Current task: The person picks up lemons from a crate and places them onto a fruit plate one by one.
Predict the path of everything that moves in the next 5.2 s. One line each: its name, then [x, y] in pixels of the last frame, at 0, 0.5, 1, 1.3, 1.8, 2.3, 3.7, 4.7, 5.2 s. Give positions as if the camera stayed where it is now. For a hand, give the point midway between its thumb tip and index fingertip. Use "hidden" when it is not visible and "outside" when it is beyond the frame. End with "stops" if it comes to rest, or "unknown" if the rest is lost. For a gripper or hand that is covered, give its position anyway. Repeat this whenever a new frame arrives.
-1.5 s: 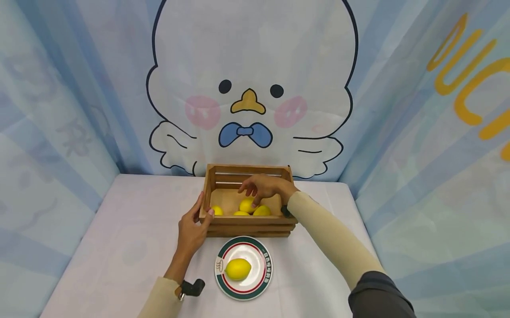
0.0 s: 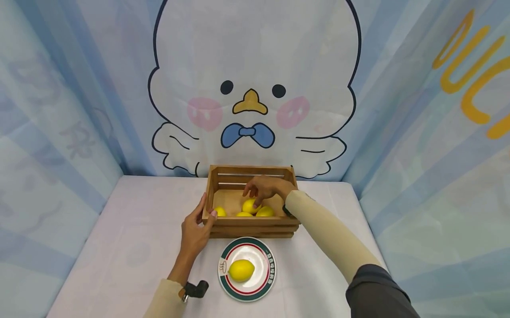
yellow lemon: [251, 206] [251, 206] [251, 206] [251, 206] [248, 205] [247, 204] [246, 199] [242, 193] [243, 192]
right hand: [250, 201] [250, 202] [249, 203] [249, 202] [249, 202] [248, 202] [247, 197] [242, 192] [243, 191]

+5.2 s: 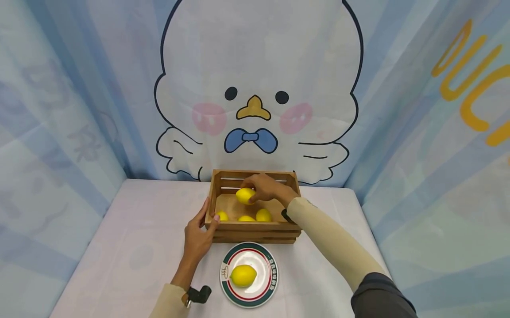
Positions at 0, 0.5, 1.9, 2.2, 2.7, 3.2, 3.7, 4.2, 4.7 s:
yellow lemon: [246, 196] [249, 204] [249, 204] [249, 204] [249, 207] [248, 205] [243, 192] [242, 191] [249, 197]
right hand: [246, 195] [249, 193] [244, 197] [248, 203] [248, 208] [247, 206] [242, 193] [240, 193] [247, 197]

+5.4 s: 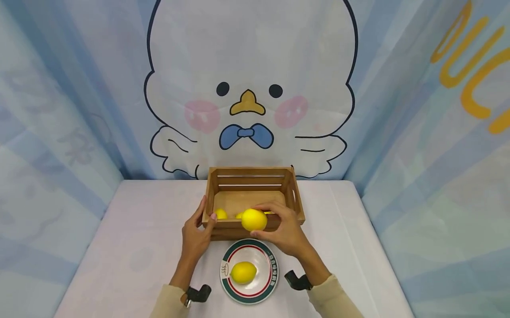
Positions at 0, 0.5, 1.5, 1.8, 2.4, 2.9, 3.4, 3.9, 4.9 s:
yellow lemon: [254, 220] [258, 243] [261, 252] [260, 254] stops
right hand: [253, 220] [258, 241] [260, 249] [258, 250] [258, 250] [260, 245] [261, 239] [260, 235] [260, 231]

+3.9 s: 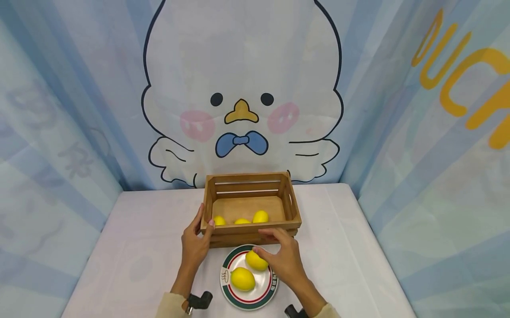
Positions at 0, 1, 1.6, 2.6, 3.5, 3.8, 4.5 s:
right hand: [257, 239] [257, 235] [255, 233] [249, 222] [248, 214] [248, 215] [244, 219]

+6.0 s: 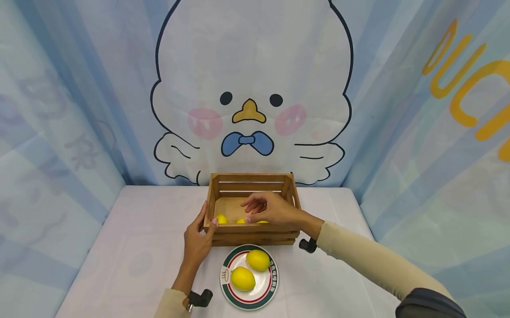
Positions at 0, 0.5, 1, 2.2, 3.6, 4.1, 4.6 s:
right hand: [245, 212] [241, 210] [240, 211] [242, 207] [244, 220] stops

